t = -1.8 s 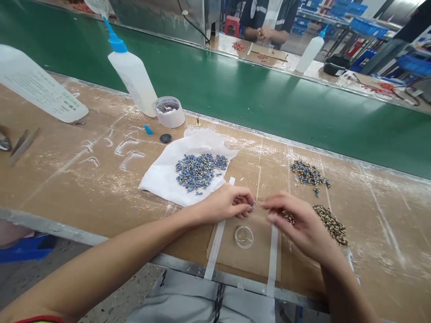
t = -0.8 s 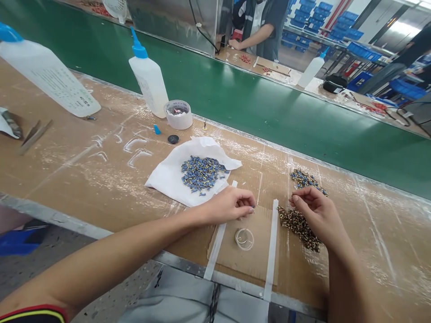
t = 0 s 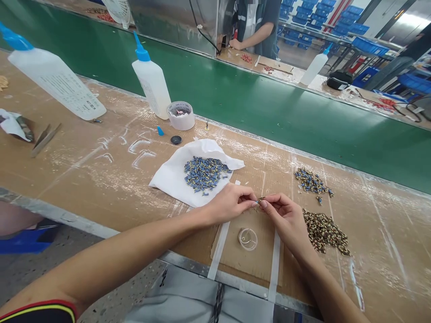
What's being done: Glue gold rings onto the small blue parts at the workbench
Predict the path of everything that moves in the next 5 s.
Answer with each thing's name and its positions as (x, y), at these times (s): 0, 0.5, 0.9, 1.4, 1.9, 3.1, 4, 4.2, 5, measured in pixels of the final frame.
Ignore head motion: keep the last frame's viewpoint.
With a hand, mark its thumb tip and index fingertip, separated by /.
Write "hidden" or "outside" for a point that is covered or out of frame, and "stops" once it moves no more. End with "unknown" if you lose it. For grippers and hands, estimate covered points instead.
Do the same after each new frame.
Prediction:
small blue part: (257, 203) (257, 204) (253, 206) (253, 212) (257, 205) (252, 208) (272, 192) (308, 182) hidden
small gold ring: (261, 199) (261, 201) (256, 206) (255, 211) (259, 204) (254, 207) (275, 193) (311, 182) hidden
left hand: (255, 204)/(255, 207) (255, 205)/(253, 208) (249, 206)/(249, 210) (248, 213)/(248, 216) (256, 206)/(255, 207) (249, 205)/(247, 211) (237, 165)/(236, 171) (229, 166)/(224, 171) (240, 184)/(243, 184)
right hand: (263, 203)/(264, 204) (262, 206)/(263, 208) (257, 210)/(259, 216) (256, 213)/(262, 220) (262, 205)/(263, 209) (257, 209)/(257, 218) (278, 197)/(273, 196) (313, 183)/(311, 180) (256, 237)/(254, 228)

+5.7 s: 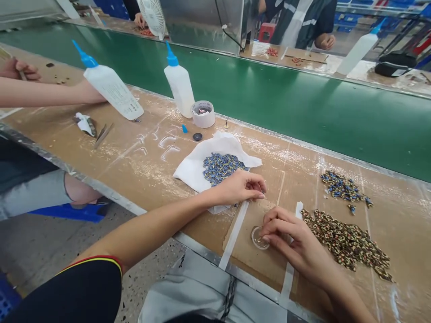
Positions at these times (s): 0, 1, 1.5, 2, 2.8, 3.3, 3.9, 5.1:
small blue part: (263, 195) (267, 203) (266, 203) (266, 205) (267, 203) (265, 202) (267, 201) (269, 201)
small gold ring: hidden hidden hidden hidden hidden (316, 202) (281, 204) (274, 199)
thin glue applicator stick: (260, 237) (276, 201) (274, 201) (259, 235) stops
left hand: (264, 198)/(265, 196) (268, 209)/(267, 206) (268, 209)/(267, 207) (267, 209)/(267, 206) (267, 205)/(265, 203) stops
right hand: (268, 233)/(266, 243) (287, 201)/(289, 200) (284, 203)/(285, 201) (287, 216)/(286, 216) (323, 206)/(320, 208) (321, 202)/(321, 204) (283, 207)/(281, 207) (275, 204)/(277, 205)

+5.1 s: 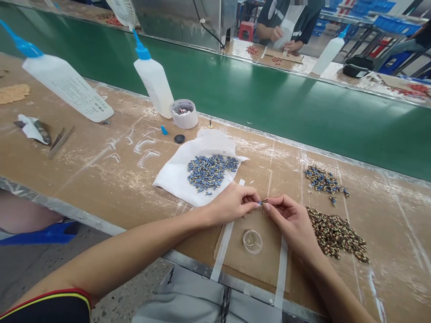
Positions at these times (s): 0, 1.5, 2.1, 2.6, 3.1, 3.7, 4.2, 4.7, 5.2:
small gold ring: (265, 201) (264, 202) (264, 203) (262, 206) (262, 201) (265, 206) (265, 202) (263, 203) (260, 209)
left hand: (258, 206)/(257, 209) (257, 204)/(257, 204) (256, 203)/(254, 207) (253, 204)/(253, 211) (259, 204)/(255, 210) (267, 200)/(255, 220) (261, 205)/(256, 211) (255, 204)/(252, 212) (246, 210)/(248, 217)
right hand: (265, 207)/(267, 207) (265, 207)/(267, 211) (265, 207)/(264, 211) (263, 210)/(264, 218) (264, 208)/(263, 193) (266, 209)/(260, 205) (267, 204)/(262, 202) (266, 206)/(263, 210) (261, 212)/(265, 220)

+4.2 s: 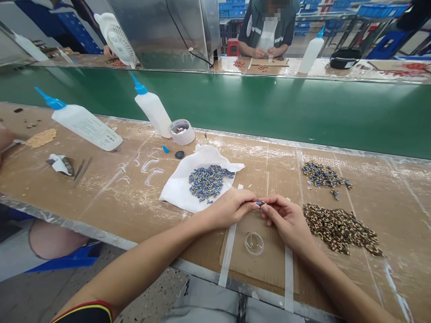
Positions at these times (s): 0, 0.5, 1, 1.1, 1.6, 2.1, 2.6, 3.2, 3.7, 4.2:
small blue part: (259, 204) (258, 206) (257, 212) (257, 212) (256, 208) (340, 180) hidden hidden hidden hidden
small gold ring: (261, 204) (260, 205) (260, 211) (260, 211) (258, 208) (342, 179) hidden hidden hidden hidden
small blue part: hidden hidden hidden hidden hidden hidden hidden (252, 198) (254, 205) (258, 212)
thin glue applicator stick: (252, 242) (252, 242) (252, 242) (252, 242) (252, 242) (252, 242) (252, 242) (252, 244) (253, 246) (269, 212)
left hand: (258, 207)/(255, 213) (253, 207)/(251, 215) (246, 214)/(249, 220) (247, 214)/(250, 220) (252, 209)/(251, 213) (231, 175)/(232, 178) (233, 179)/(235, 181) (252, 198)/(253, 201) (254, 206)/(257, 205) (256, 214)/(261, 211)
right hand: (262, 206)/(259, 204) (262, 207)/(261, 211) (260, 214)/(265, 221) (259, 214)/(264, 221) (262, 209)/(263, 215) (344, 180)/(344, 183) (296, 195)/(291, 196) (250, 237)/(250, 242) (257, 240)/(256, 251) (278, 209)/(275, 208)

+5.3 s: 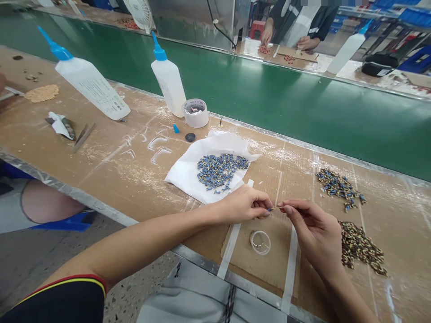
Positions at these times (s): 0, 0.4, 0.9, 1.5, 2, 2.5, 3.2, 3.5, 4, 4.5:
small blue part: (270, 209) (268, 209) (269, 206) (268, 206) (269, 205) (269, 201) (271, 200) (269, 202) (265, 206) (268, 201)
small gold ring: hidden hidden hidden hidden (315, 190) (296, 192) (274, 197) (272, 202) (268, 205) (273, 199)
thin glue applicator stick: (277, 207) (261, 245) (259, 240) stops
left hand: (268, 216)/(270, 215) (264, 212)/(273, 215) (268, 208)/(270, 210) (268, 209)/(269, 210) (268, 208)/(269, 208) (268, 205)/(272, 205) (267, 202)/(266, 204) (264, 201)/(265, 207) (259, 205)/(260, 211) (266, 204)/(266, 205)
right hand: (287, 210)/(285, 207) (273, 245)/(267, 251) (361, 202)/(359, 205) (321, 206)/(317, 209) (319, 191)/(314, 195) (299, 196)/(296, 195) (276, 202)/(274, 203) (273, 205)/(273, 209) (270, 208)/(271, 215) (274, 203)/(273, 206)

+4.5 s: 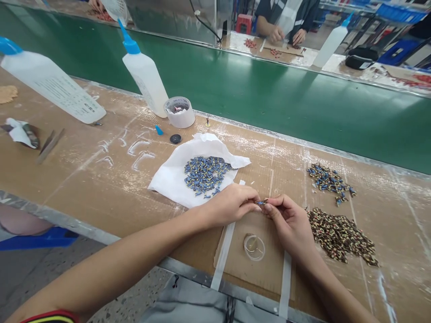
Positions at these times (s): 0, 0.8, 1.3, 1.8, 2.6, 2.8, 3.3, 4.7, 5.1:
small blue part: (261, 204) (261, 206) (260, 208) (262, 207) (312, 184) (328, 184) (320, 181) (262, 206) (262, 210)
small gold ring: (265, 201) (264, 206) (263, 207) (265, 208) (315, 184) (332, 183) (324, 181) (265, 206) (265, 210)
left hand: (259, 207)/(259, 208) (254, 206)/(253, 214) (250, 208)/(253, 215) (266, 209)/(252, 223) (233, 167)/(233, 169) (233, 170)/(233, 169) (236, 167)/(238, 168) (255, 206)/(254, 214) (248, 209)/(252, 215)
right hand: (267, 206)/(266, 209) (265, 209)/(265, 216) (264, 211)/(264, 219) (268, 213)/(262, 205) (314, 191)/(312, 187) (336, 183)/(332, 181) (328, 184)/(319, 181) (268, 208)/(266, 213) (266, 212)/(270, 220)

